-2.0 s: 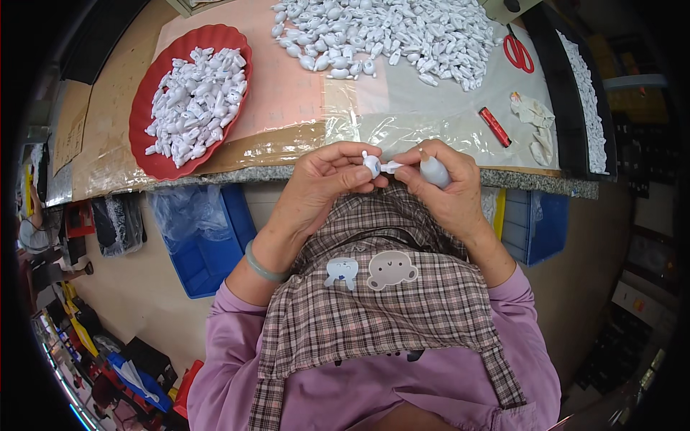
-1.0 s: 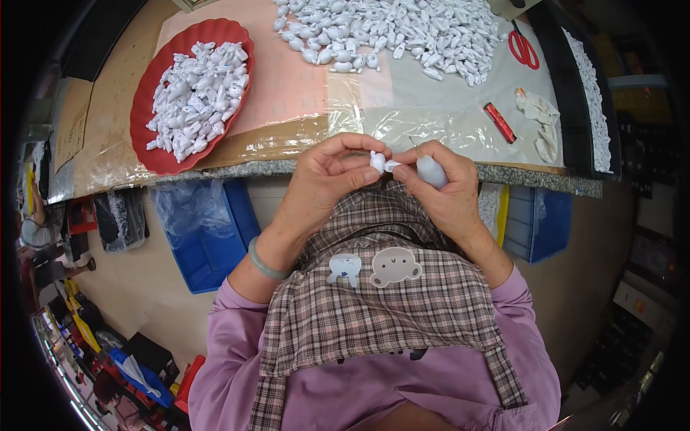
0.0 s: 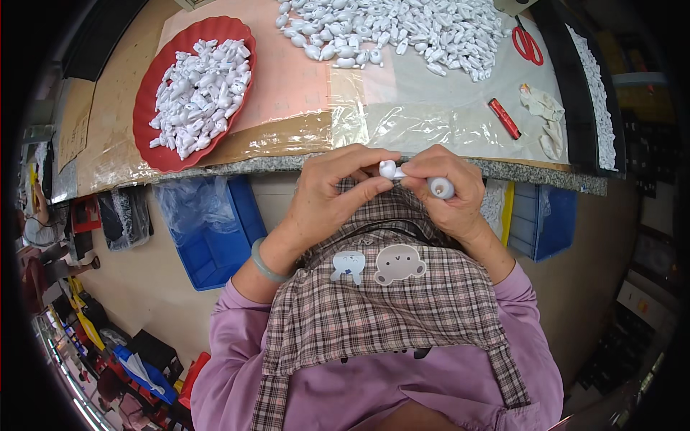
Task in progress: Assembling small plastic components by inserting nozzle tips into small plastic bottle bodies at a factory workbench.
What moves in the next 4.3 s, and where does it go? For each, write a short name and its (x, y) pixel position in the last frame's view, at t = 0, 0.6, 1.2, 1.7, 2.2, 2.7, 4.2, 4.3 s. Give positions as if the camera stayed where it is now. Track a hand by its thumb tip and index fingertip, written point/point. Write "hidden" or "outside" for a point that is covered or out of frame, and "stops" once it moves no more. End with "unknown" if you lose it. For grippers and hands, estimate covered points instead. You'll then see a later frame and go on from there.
white plastic rounded body piece: (387, 168) (387, 180) (388, 177) (377, 181) (346, 144) (335, 132) hidden hidden
small white plastic tip piece: (400, 172) (399, 181) (400, 178) (391, 185) (363, 147) (353, 133) hidden hidden
small translucent glue bottle: (441, 187) (437, 202) (437, 195) (427, 196) (506, 117) (522, 88) (511, 86) (511, 86)
left hand: (384, 184)/(392, 154) (390, 190)/(395, 164) (392, 190)/(394, 163) (382, 192)/(386, 174) (353, 155)/(356, 138) (337, 147)/(337, 121) (334, 259)/(339, 252) (334, 260)/(339, 252)
right hand: (404, 178)/(410, 168) (400, 184)/(409, 178) (402, 182)/(408, 172) (394, 191)/(404, 185) (486, 122)/(489, 95) (511, 89)/(511, 77) (444, 253)/(439, 247) (442, 258)/(438, 253)

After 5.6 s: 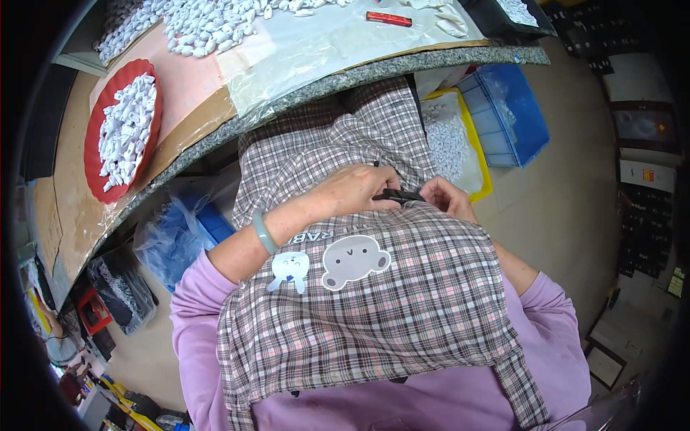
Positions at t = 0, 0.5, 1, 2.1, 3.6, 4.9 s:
left hand: (395, 210)/(388, 191) (387, 203)/(391, 190) (383, 197)/(370, 203) (382, 192)/(385, 176) (389, 191)/(387, 179) (214, 179)/(247, 177)
right hand: (416, 207)/(422, 196) (405, 205)/(397, 192) (398, 205)/(394, 192) (393, 197)/(390, 187) (406, 194)/(401, 180) (437, 120)/(435, 125)

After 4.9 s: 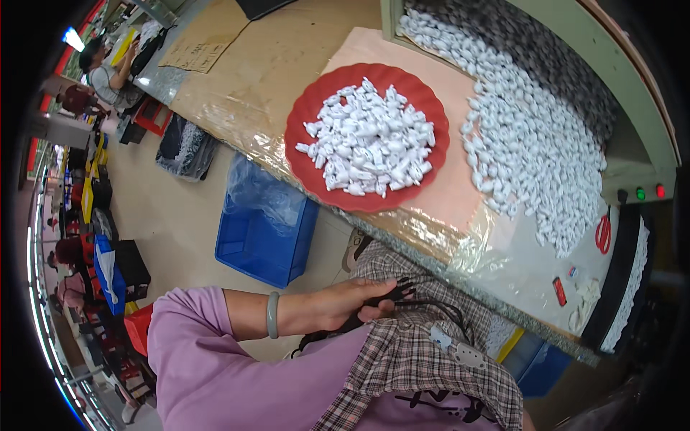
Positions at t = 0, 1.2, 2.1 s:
left hand: (393, 280)/(407, 297) (245, 377)/(255, 384) (232, 347)/(247, 355)
right hand: (506, 342)/(502, 341) (522, 245)/(512, 224) (667, 303)/(653, 244)

